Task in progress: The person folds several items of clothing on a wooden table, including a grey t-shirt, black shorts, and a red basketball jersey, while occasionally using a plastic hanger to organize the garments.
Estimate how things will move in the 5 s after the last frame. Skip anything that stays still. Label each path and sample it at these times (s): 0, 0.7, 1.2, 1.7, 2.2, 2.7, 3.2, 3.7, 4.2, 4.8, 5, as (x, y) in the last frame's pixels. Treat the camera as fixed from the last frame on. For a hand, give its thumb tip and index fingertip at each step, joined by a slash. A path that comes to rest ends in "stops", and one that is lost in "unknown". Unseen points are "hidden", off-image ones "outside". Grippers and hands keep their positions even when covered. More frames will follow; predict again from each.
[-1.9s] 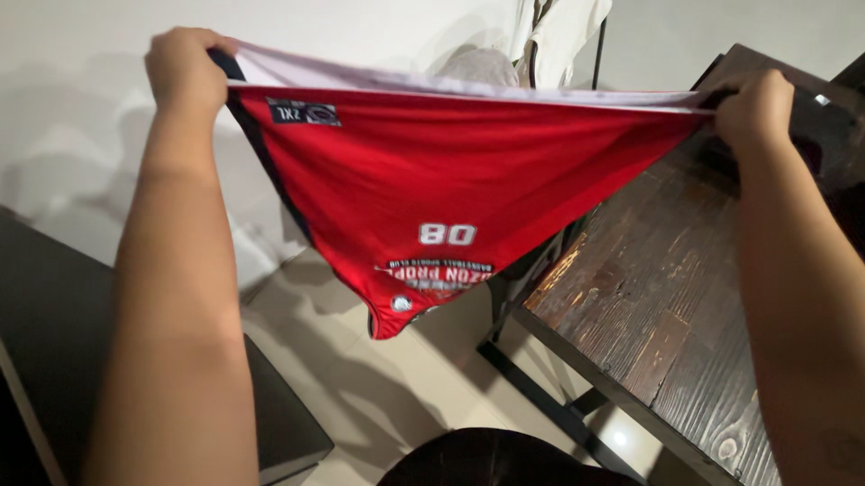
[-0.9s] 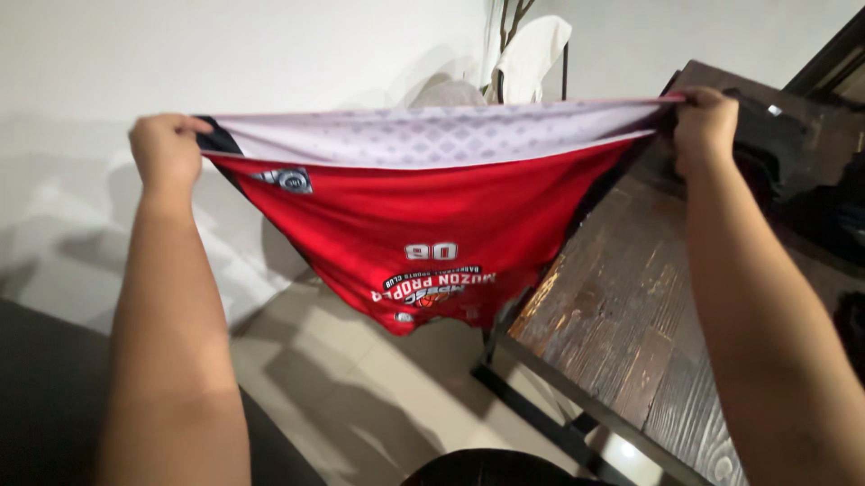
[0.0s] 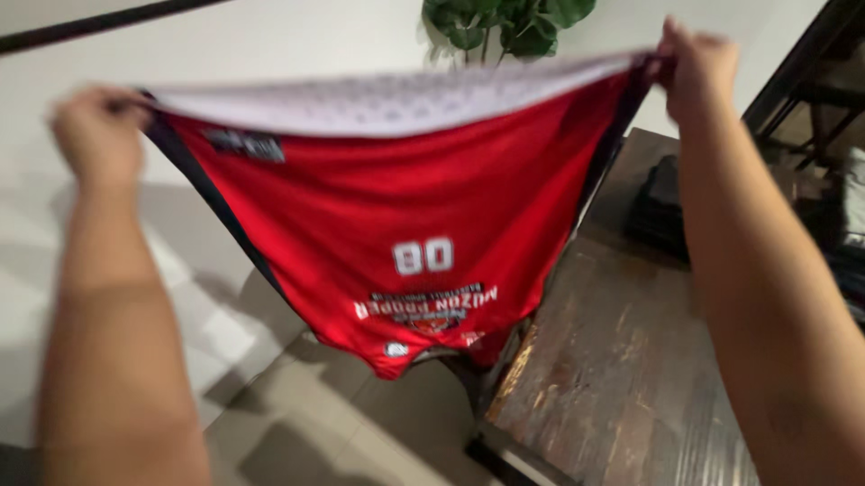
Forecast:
red basketball jersey: (412, 216) (693, 286) (699, 361) (660, 382) (655, 368) (651, 364) (650, 373) (648, 365) (658, 359) (651, 352) (645, 340)
left hand: (134, 118)/(139, 108) outside outside outside outside (490, 389)/(504, 374) (502, 394)/(508, 381) (545, 314)/(542, 302) (656, 360)/(662, 343) (688, 388)/(693, 370) (758, 416)/(760, 394)
right hand: (673, 26)/(674, 46) (863, 91)/outside outside outside outside outside outside outside outside outside outside

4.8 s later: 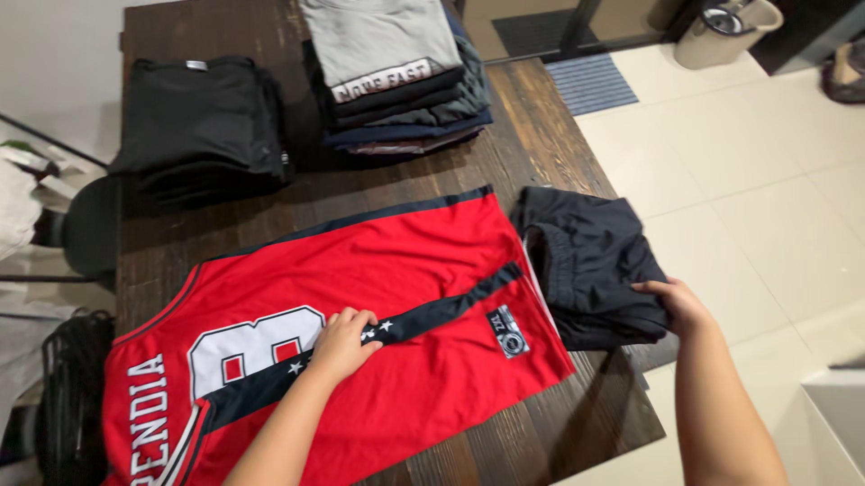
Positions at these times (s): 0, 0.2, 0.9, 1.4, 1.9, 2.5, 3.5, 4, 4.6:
red basketball jersey: (331, 344) (318, 339) (318, 339) (318, 339) (318, 339) (318, 339) (318, 339) (310, 350) (322, 350)
folded black shorts: (592, 267) (613, 280) (625, 279) (618, 273) (645, 264) (487, 240) (192, 101) (176, 118) (176, 118)
left hand: (381, 345)/(376, 322) (436, 328)/(428, 303) (586, 267)/(533, 249) (577, 273)/(524, 258) (594, 265)/(577, 258) (431, 238)/(409, 214) (126, 94)/(85, 91) (358, 366)/(351, 353) (449, 425)/(448, 399)
right hand: (638, 287)/(635, 285) (660, 300)/(656, 294) (655, 312)/(656, 295) (641, 295)/(635, 278) (667, 265)/(651, 245) (531, 223)/(517, 201) (282, 131)/(303, 116) (511, 268)/(514, 256) (543, 358)/(551, 328)

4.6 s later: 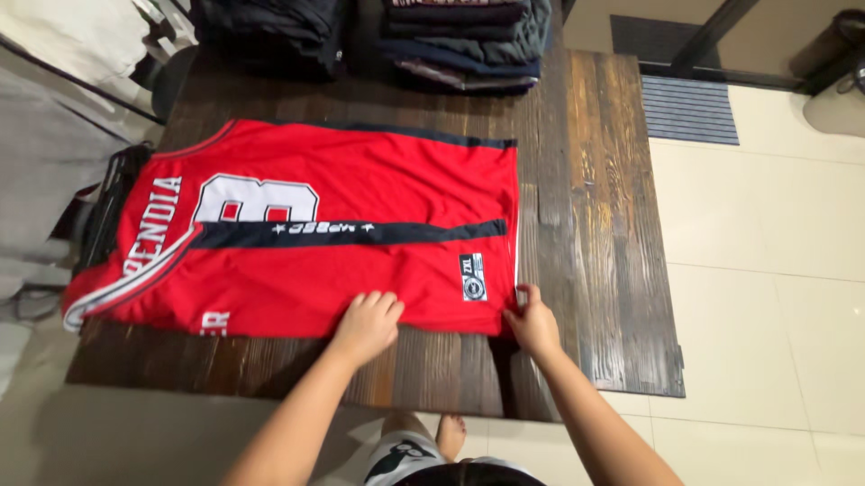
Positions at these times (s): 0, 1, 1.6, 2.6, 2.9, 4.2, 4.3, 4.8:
red basketball jersey: (311, 229) (354, 258) (313, 266) (319, 266) (309, 268) (358, 275) (355, 272) (333, 265)
left hand: (394, 324)/(400, 302) (83, 362)/(32, 367) (69, 363)/(54, 331) (79, 349)/(74, 323) (213, 282)/(210, 257) (267, 272)/(265, 260) (258, 265)/(256, 239) (287, 275)/(285, 266)
right hand: (505, 311)/(524, 288) (489, 296)/(480, 282) (209, 309)/(168, 285) (315, 290)/(302, 263) (517, 282)/(509, 254) (560, 299)/(572, 285) (558, 302)/(572, 278) (515, 274)/(530, 254)

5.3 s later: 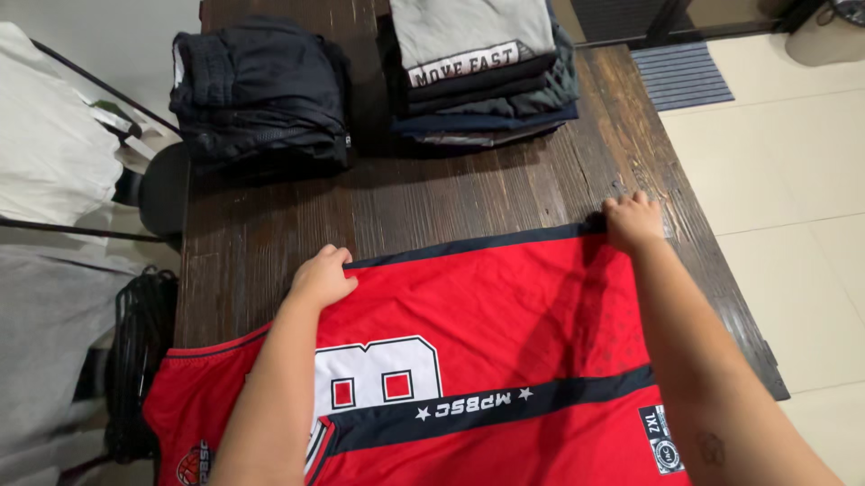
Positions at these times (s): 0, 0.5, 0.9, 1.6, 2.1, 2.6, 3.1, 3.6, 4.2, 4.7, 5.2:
red basketball jersey: (432, 378) (417, 428) (444, 467) (452, 440) (434, 464) outside (399, 475) outside (456, 428) (468, 442) (470, 441)
left hand: (351, 281)/(347, 264) (308, 369)/(308, 352) (333, 482)/(335, 466) (171, 475)/(162, 463) (174, 415)/(180, 374) outside/(113, 483) outside outside/(138, 482) outside/(391, 481) outside outside
right hand: (612, 219)/(608, 208) (686, 298)/(686, 293) (733, 396)/(727, 393) (522, 409)/(510, 391) (231, 438)/(238, 385) (233, 478)/(209, 465) (345, 485)/(331, 466) outside (744, 396)/(774, 385) (754, 386)/(769, 379) (754, 420)/(763, 419)

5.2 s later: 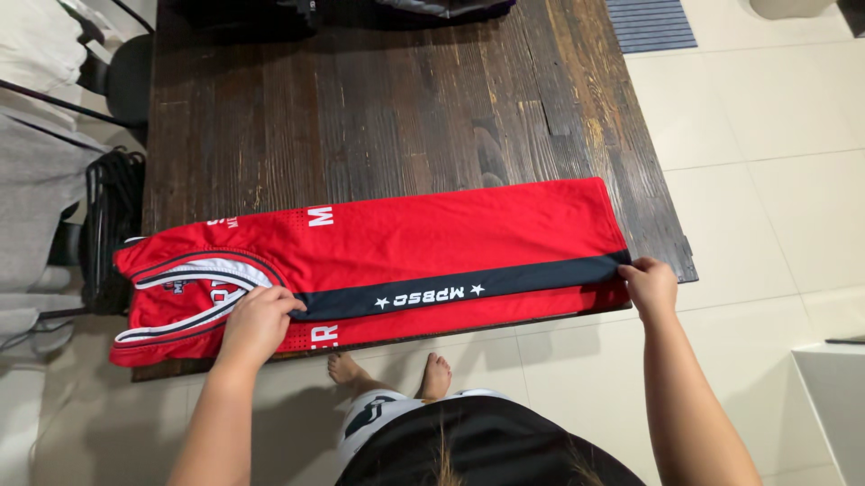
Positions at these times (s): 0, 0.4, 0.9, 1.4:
red basketball jersey: (385, 270) (363, 273) (363, 277) (327, 287)
left hand: (284, 316)/(300, 309) (335, 307)/(335, 292) (441, 281)/(442, 276) (401, 232)/(421, 234)
right hand: (621, 270)/(628, 272) (591, 253)/(612, 253) (580, 254)/(600, 257) (494, 249)/(489, 216)

